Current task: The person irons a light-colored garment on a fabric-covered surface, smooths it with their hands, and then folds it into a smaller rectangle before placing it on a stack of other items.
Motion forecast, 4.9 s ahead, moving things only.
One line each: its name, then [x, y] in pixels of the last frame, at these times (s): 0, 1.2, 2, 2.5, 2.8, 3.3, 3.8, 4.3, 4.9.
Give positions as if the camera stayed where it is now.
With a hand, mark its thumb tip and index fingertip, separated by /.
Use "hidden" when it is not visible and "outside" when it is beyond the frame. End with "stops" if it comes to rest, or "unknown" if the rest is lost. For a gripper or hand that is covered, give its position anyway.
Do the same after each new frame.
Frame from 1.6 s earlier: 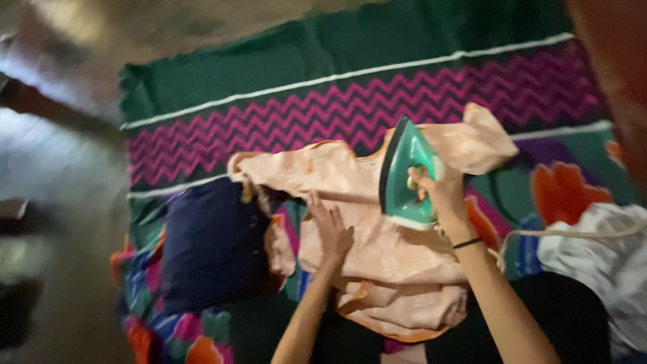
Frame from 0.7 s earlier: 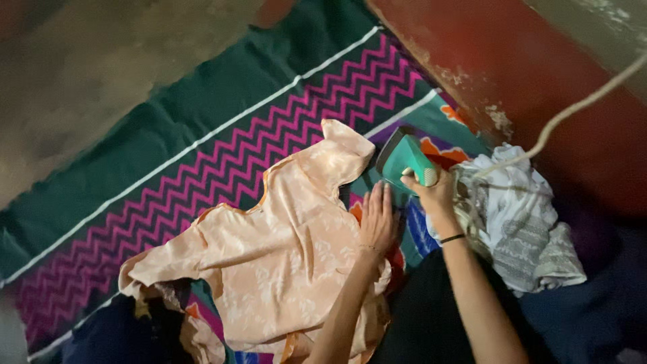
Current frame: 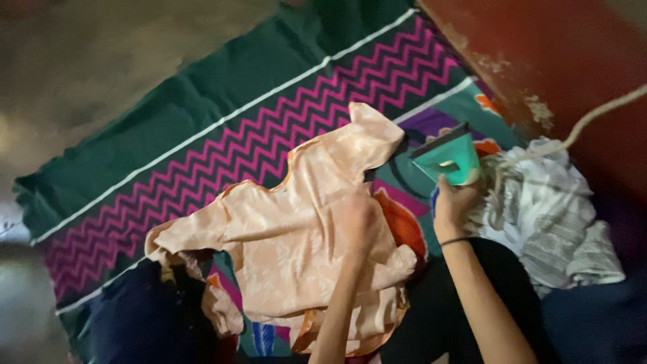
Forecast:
peach patterned top: [308, 231] [316, 228] [330, 232] [335, 234] [332, 231] [317, 230] [323, 231] stops
left hand: [371, 211]/[369, 195] [238, 214]/[221, 206] [251, 259]/[250, 268] [284, 293]/[263, 294] [253, 239]/[240, 245] [265, 226]/[237, 215] [274, 273]/[270, 279] [259, 283]/[251, 296] [289, 257]/[287, 256]
right hand: [440, 176]/[458, 166] [364, 141]/[369, 117] [414, 195]/[430, 189] [426, 213]/[431, 210] [389, 166]/[405, 155] [366, 171]/[371, 143] [414, 210]/[421, 209] [435, 204]/[443, 198] [386, 218]/[382, 203]

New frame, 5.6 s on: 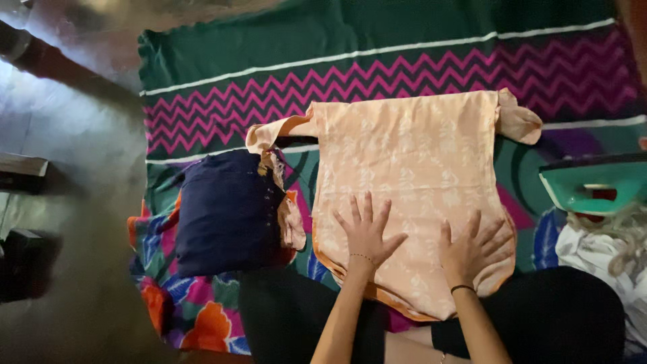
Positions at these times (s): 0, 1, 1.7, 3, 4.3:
teal and white clothes iron: [593, 186] [565, 173] [456, 204] [458, 227] [433, 184]
left hand: [408, 237]/[389, 200] [484, 237]/[489, 212] [411, 231]/[407, 205] [363, 222]/[352, 196] [361, 225]/[341, 195]
right hand: [443, 224]/[478, 211] [571, 183]/[576, 190] [448, 191]/[465, 193] [448, 219]/[468, 212] [427, 187]/[433, 173]

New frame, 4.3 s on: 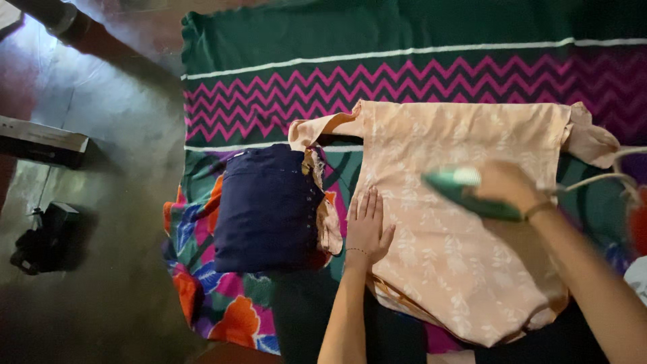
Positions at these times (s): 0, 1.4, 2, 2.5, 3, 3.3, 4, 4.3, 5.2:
teal and white clothes iron: [473, 192] [388, 173] [394, 193] [459, 166] [469, 187] [478, 193] [528, 182] [488, 195] [482, 193]
left hand: [393, 226]/[376, 193] [369, 211]/[347, 188] [328, 207]/[332, 189] [384, 211]/[365, 185] [382, 210]/[364, 184] [387, 214]/[372, 185] [392, 223]/[379, 192] [396, 237]/[402, 206] [387, 223]/[380, 193]
right hand: [466, 194]/[474, 180] [380, 168]/[388, 155] [389, 191]/[391, 179] [450, 161]/[467, 150] [469, 186]/[461, 165] [463, 187]/[473, 170] [510, 166]/[536, 162] [478, 186]/[500, 169] [473, 183]/[491, 170]

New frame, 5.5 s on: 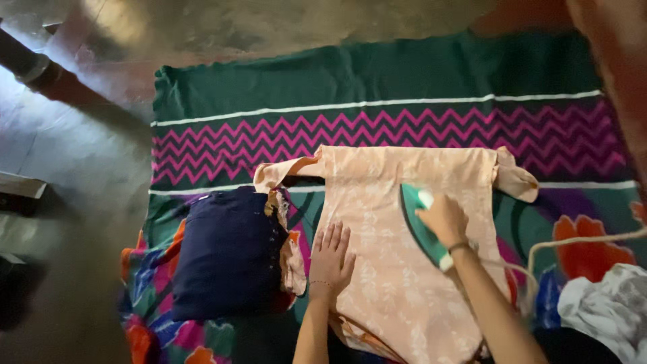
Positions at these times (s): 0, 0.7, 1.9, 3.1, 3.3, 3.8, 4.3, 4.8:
teal and white clothes iron: [426, 223] [430, 215] [456, 207] [355, 241] [345, 216] [353, 263] [353, 259] [457, 235]
left hand: [353, 253]/[346, 226] [352, 253]/[345, 226] [349, 254]/[342, 228] [323, 250]/[305, 230] [316, 252]/[307, 246] [306, 242]/[301, 232] [282, 248]/[288, 228] [385, 238]/[369, 210]
right hand: [416, 211]/[432, 204] [422, 203]/[439, 198] [446, 195]/[467, 190] [348, 229]/[361, 220] [336, 203]/[347, 192] [360, 255]/[354, 242] [361, 257]/[357, 247] [446, 225]/[465, 216]

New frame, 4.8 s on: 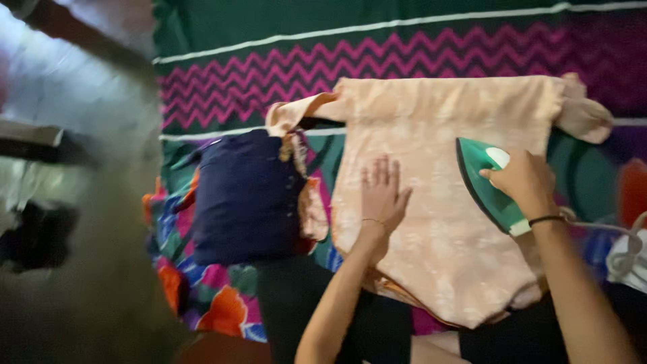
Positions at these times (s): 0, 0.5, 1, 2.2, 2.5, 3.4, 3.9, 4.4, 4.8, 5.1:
teal and white clothes iron: [492, 185] [575, 183] [625, 194] [635, 192] outside stops
peach patterned top: [443, 192] [443, 192] [443, 192] [443, 192] [441, 200] [438, 169] [438, 164] [438, 167] [443, 171] [435, 188]
left hand: [411, 189]/[394, 159] [479, 211]/[468, 176] [500, 224]/[499, 189] [422, 192]/[411, 167] [365, 174]/[339, 163] [354, 161]/[325, 165] [328, 171]/[333, 176] [358, 196]/[341, 201] [326, 204]/[326, 204] [335, 235]/[311, 215]
right hand: [481, 174]/[504, 163] [551, 179]/[563, 186] [588, 194]/[605, 204] [596, 199]/[625, 208] [543, 212]/[594, 212] [504, 173]/[534, 168] [537, 185]/[549, 189] [523, 196]/[520, 193] [551, 203]/[550, 199] [531, 251]/[552, 222]

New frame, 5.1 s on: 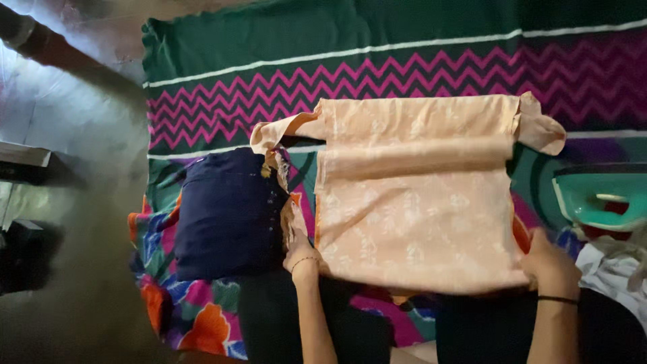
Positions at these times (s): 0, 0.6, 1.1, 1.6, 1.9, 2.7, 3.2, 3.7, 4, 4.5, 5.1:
teal and white clothes iron: [605, 197] [605, 197] [605, 197] [605, 197] [605, 197] [605, 197] [605, 197] [605, 197] [598, 165] [479, 212] [469, 197]
left hand: [323, 246]/[299, 227] [328, 143]/[324, 138] [340, 182]/[319, 169] [323, 201]/[319, 206] [312, 212]/[302, 213] [344, 163]/[329, 143] [470, 226]/[458, 190] [487, 234]/[491, 205] [453, 243]/[462, 235] [418, 211]/[408, 187] [419, 212]/[407, 186]
right hand: [513, 257]/[533, 227] [491, 133]/[498, 126] [483, 198]/[513, 183] [517, 219]/[525, 221] [524, 220]/[539, 224] [462, 199]/[480, 176] [498, 208]/[510, 200] [570, 207]/[618, 227] [565, 170]/[579, 175] [471, 193]/[475, 192] [457, 182]/[468, 175]

